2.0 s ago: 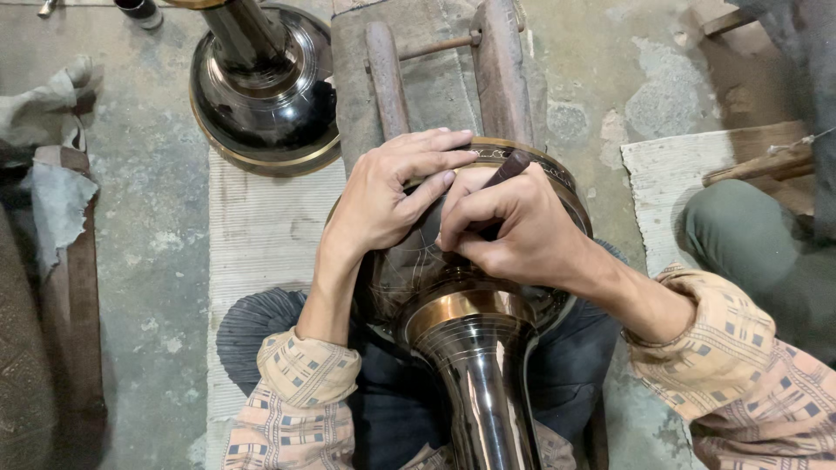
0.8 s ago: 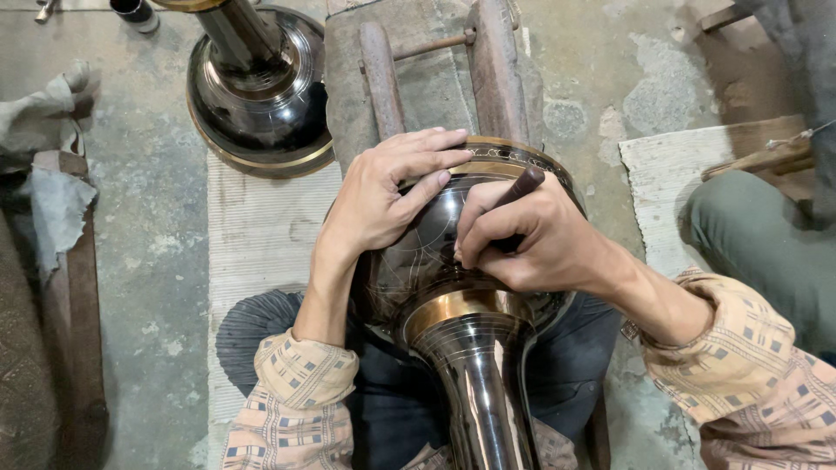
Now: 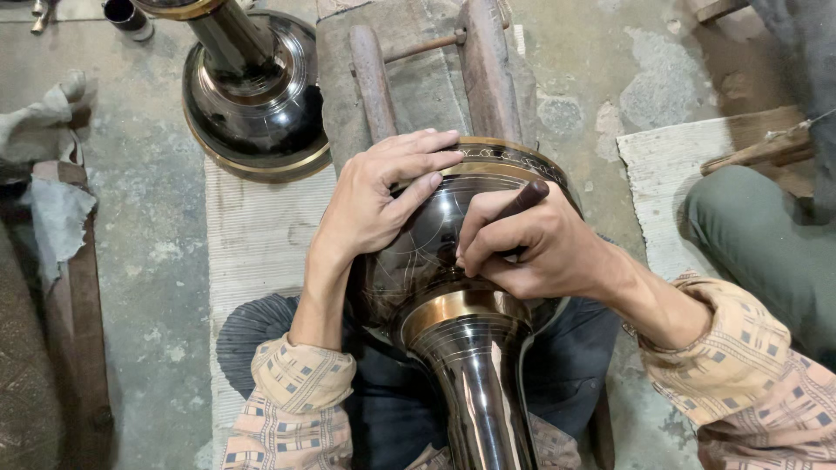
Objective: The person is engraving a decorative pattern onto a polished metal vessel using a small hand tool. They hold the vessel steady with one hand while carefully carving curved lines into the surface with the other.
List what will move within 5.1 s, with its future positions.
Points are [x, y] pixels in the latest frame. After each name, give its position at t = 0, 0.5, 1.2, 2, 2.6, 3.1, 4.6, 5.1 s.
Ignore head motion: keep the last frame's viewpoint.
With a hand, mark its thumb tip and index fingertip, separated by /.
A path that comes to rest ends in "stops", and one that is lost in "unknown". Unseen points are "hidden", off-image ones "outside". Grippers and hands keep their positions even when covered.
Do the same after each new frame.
engraving tool with dark handle: [506, 218] [511, 221] [566, 248] [567, 259] [565, 265] [561, 265] [546, 278] [541, 283]
right hand: [482, 267]/[475, 270] [486, 269]/[480, 275] [509, 239]/[518, 235] [507, 241]/[516, 246] [503, 249]/[514, 252] [500, 251]/[510, 254] [486, 269]/[493, 273] [484, 277]/[486, 276]

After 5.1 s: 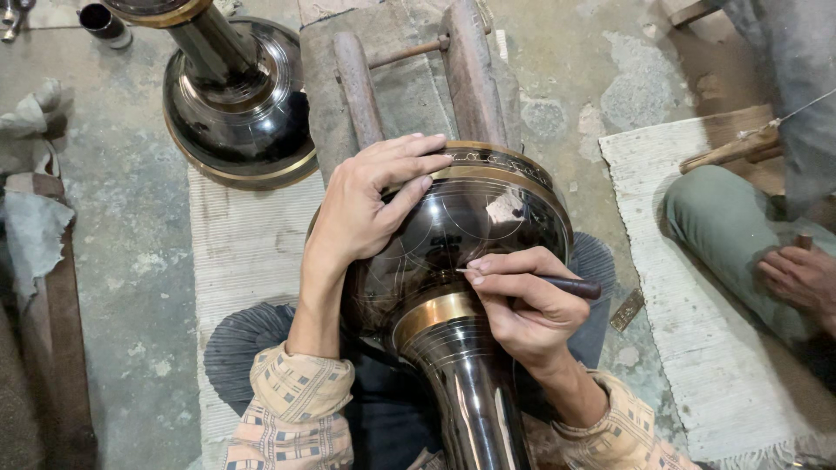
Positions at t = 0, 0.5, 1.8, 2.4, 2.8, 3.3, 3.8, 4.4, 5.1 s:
engraving tool with dark handle: [530, 281] [527, 281] [586, 241] [549, 221] [541, 206] [541, 212] [541, 215] [540, 217] [542, 234]
left hand: [425, 181]/[442, 156] [425, 182]/[442, 156] [374, 207]/[385, 173] [403, 202]/[428, 171] stops
right hand: [475, 276]/[477, 275] [473, 278]/[476, 278] [560, 214]/[552, 214] [493, 225]/[501, 207] [487, 210]/[500, 180] [487, 215]/[509, 222] [487, 216]/[513, 235] [485, 219]/[513, 240] [484, 235]/[517, 262]

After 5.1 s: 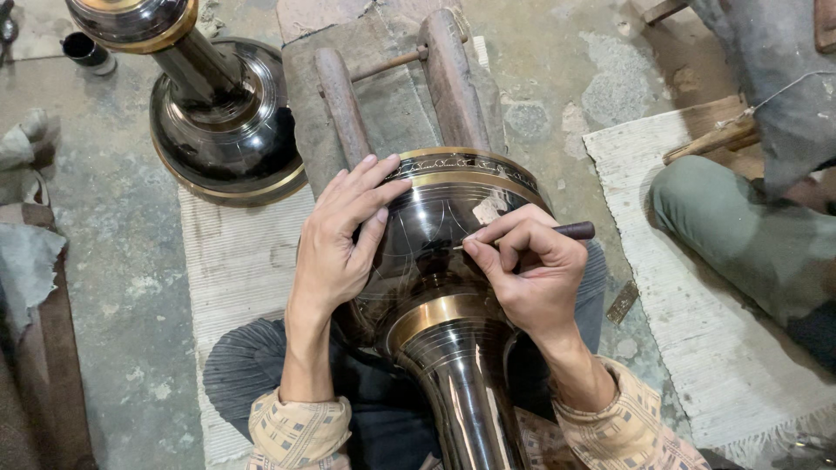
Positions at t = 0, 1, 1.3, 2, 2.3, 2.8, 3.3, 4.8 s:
engraving tool with dark handle: [525, 238] [524, 263] [526, 271] [496, 215] [468, 212] [464, 213] [469, 218] [476, 230]
left hand: [386, 210]/[405, 178] [385, 211]/[404, 179] [385, 211]/[404, 179] [385, 218]/[400, 191] stops
right hand: [469, 241]/[502, 266] [470, 266]/[502, 291] [471, 275]/[505, 300] [452, 246]/[455, 241] [426, 247]/[420, 230] [427, 244]/[426, 242] [424, 243]/[448, 248] [435, 264]/[473, 266]

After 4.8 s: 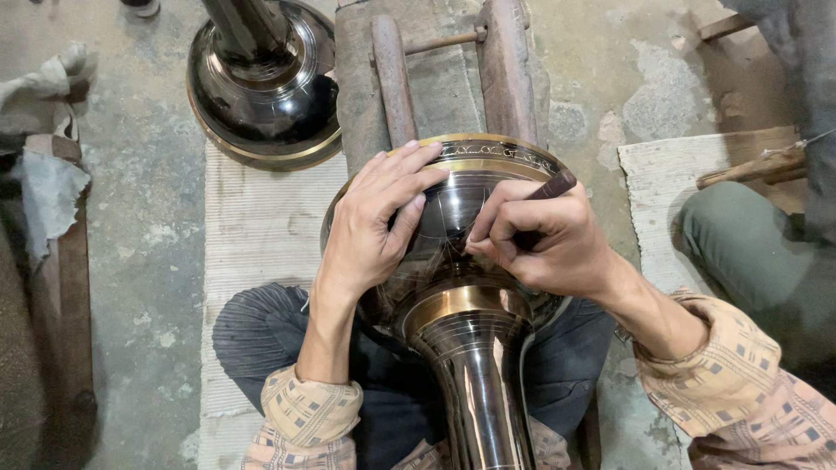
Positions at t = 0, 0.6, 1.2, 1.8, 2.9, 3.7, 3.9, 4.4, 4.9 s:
black metal vase with brass bands: [462, 278] [462, 279] [462, 278] [465, 276] [481, 273] stops
engraving tool with dark handle: [520, 214] [525, 222] [533, 228] [541, 237] [592, 260] [588, 270] [586, 273] [577, 280] [566, 287]
right hand: [471, 243]/[511, 251] [477, 252]/[518, 263] [486, 258]/[521, 265] [506, 268]/[527, 274] [545, 240]/[561, 257] [541, 249]/[555, 272] [538, 252]/[552, 274] [527, 260]/[541, 284] [510, 267]/[526, 291]

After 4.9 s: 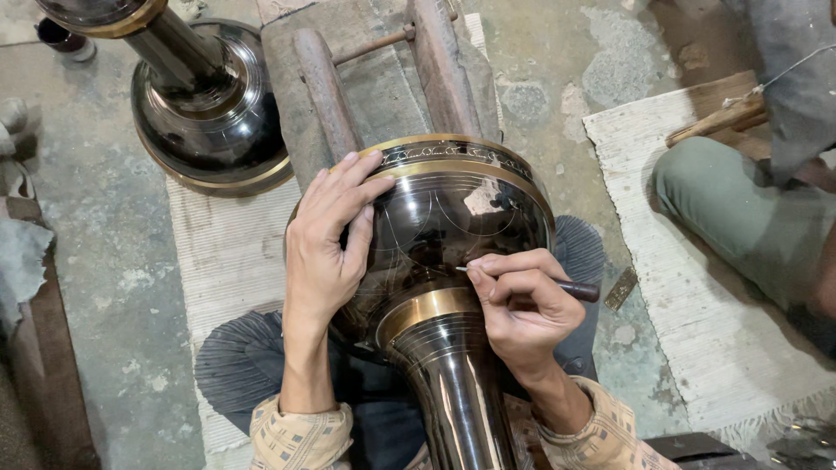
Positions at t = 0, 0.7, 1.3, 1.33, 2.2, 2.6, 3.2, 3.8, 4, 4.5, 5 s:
black metal vase with brass bands: [436, 281] [433, 283] [425, 288] stops
engraving tool with dark handle: [529, 281] [524, 256] [457, 199] [456, 200] [459, 205] [464, 210] [470, 216] [478, 223] [481, 225] [489, 231] [500, 232]
right hand: [472, 268]/[491, 290] [470, 261]/[489, 274] [409, 233]/[409, 217] [409, 233]/[409, 218] [416, 235]/[423, 242] [423, 245]/[436, 252] [429, 250]/[442, 259] [440, 252]/[453, 263] [448, 256]/[459, 267] [453, 261]/[464, 271] [459, 261]/[473, 270]

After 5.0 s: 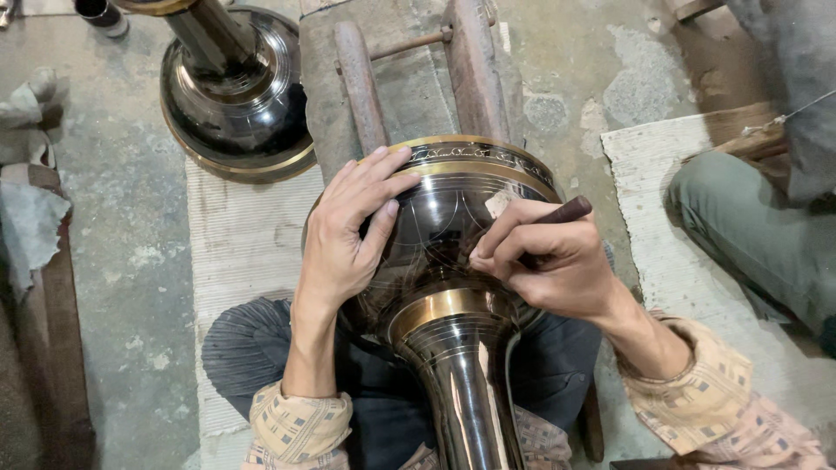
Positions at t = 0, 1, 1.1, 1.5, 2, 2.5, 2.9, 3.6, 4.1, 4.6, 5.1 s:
engraving tool with dark handle: [530, 232] [565, 260] [565, 261] [564, 265] [558, 271] [556, 273] [549, 277] [542, 280] [537, 283] [535, 285] [613, 268]
left hand: [394, 202]/[413, 173] [392, 200]/[412, 172] [392, 199]/[412, 171] [394, 200]/[413, 171] [393, 200]/[413, 171] [391, 201]/[413, 171] [392, 201]/[412, 171] [392, 200]/[412, 171] [392, 200]/[414, 171] [391, 201]/[413, 172] [386, 195]/[362, 157]
right hand: [486, 258]/[501, 268] [513, 241]/[525, 255] [512, 242]/[523, 257] [511, 246]/[522, 261] [505, 251]/[515, 266] [504, 255]/[512, 271] [497, 258]/[507, 276] [486, 267]/[497, 281] [482, 271]/[491, 283] [478, 274]/[488, 287] [579, 249]/[582, 239]

